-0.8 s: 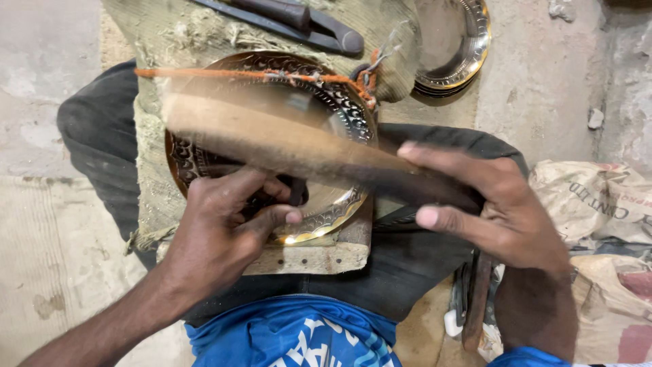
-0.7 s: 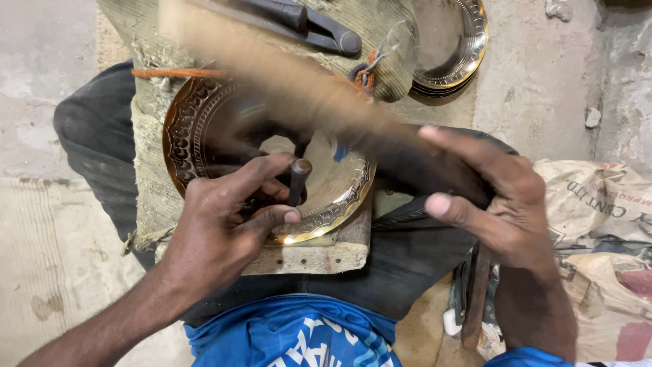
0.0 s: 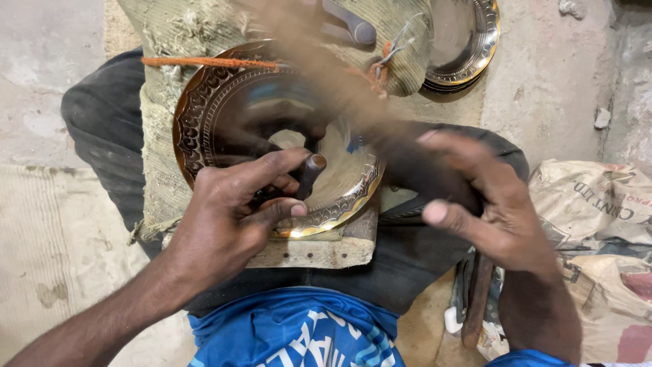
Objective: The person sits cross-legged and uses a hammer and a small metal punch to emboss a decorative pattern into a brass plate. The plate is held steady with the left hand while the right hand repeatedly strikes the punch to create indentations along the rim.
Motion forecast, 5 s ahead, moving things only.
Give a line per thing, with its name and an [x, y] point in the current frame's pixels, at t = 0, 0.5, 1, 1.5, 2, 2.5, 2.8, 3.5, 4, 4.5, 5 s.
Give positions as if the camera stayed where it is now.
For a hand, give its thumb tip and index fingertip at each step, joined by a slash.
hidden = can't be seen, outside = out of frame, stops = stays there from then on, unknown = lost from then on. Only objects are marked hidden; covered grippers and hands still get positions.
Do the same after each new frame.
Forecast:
wooden mallet stick with dark handle: [351, 100] [346, 140] [376, 98] [390, 103] [341, 153] [369, 126] [364, 113] [366, 89] [374, 77] [382, 84] [354, 142]
left hand: [305, 210]/[311, 159] [299, 208]/[310, 161] [302, 209]/[317, 158] [300, 209]/[317, 162] [302, 210]/[319, 160] [303, 206]/[316, 146] [303, 206]/[314, 155] [316, 205]/[323, 149] [316, 203]/[321, 146] [313, 206]/[319, 153] [316, 208]/[316, 172]
right hand: [432, 207]/[437, 139] [427, 215]/[434, 150] [437, 218]/[448, 157] [431, 219]/[442, 154] [422, 236]/[432, 179] [440, 226]/[454, 161] [438, 214]/[452, 146] [437, 190]/[450, 118] [445, 204]/[461, 139] [445, 208]/[462, 144] [445, 211]/[464, 150]

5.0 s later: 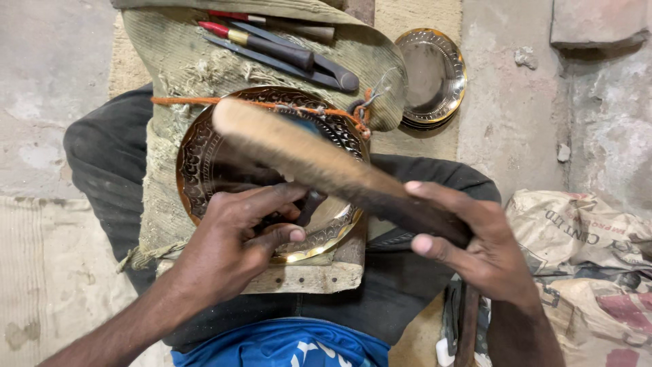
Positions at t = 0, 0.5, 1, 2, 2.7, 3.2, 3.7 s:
wooden mallet stick with dark handle: [341, 173] [360, 134] [362, 143] [355, 132] [344, 175] [353, 133] [352, 179]
left hand: [305, 236]/[306, 201] [303, 236]/[315, 186] [309, 229]/[307, 178] [309, 229]/[310, 181] [307, 230]/[309, 188] [308, 233]/[313, 190] [316, 233]/[315, 196]
right hand: [426, 237]/[439, 181] [420, 246]/[427, 187] [430, 235]/[436, 177] [432, 221]/[433, 155] [426, 239]/[418, 181] [427, 236]/[423, 175] [428, 247]/[427, 189]

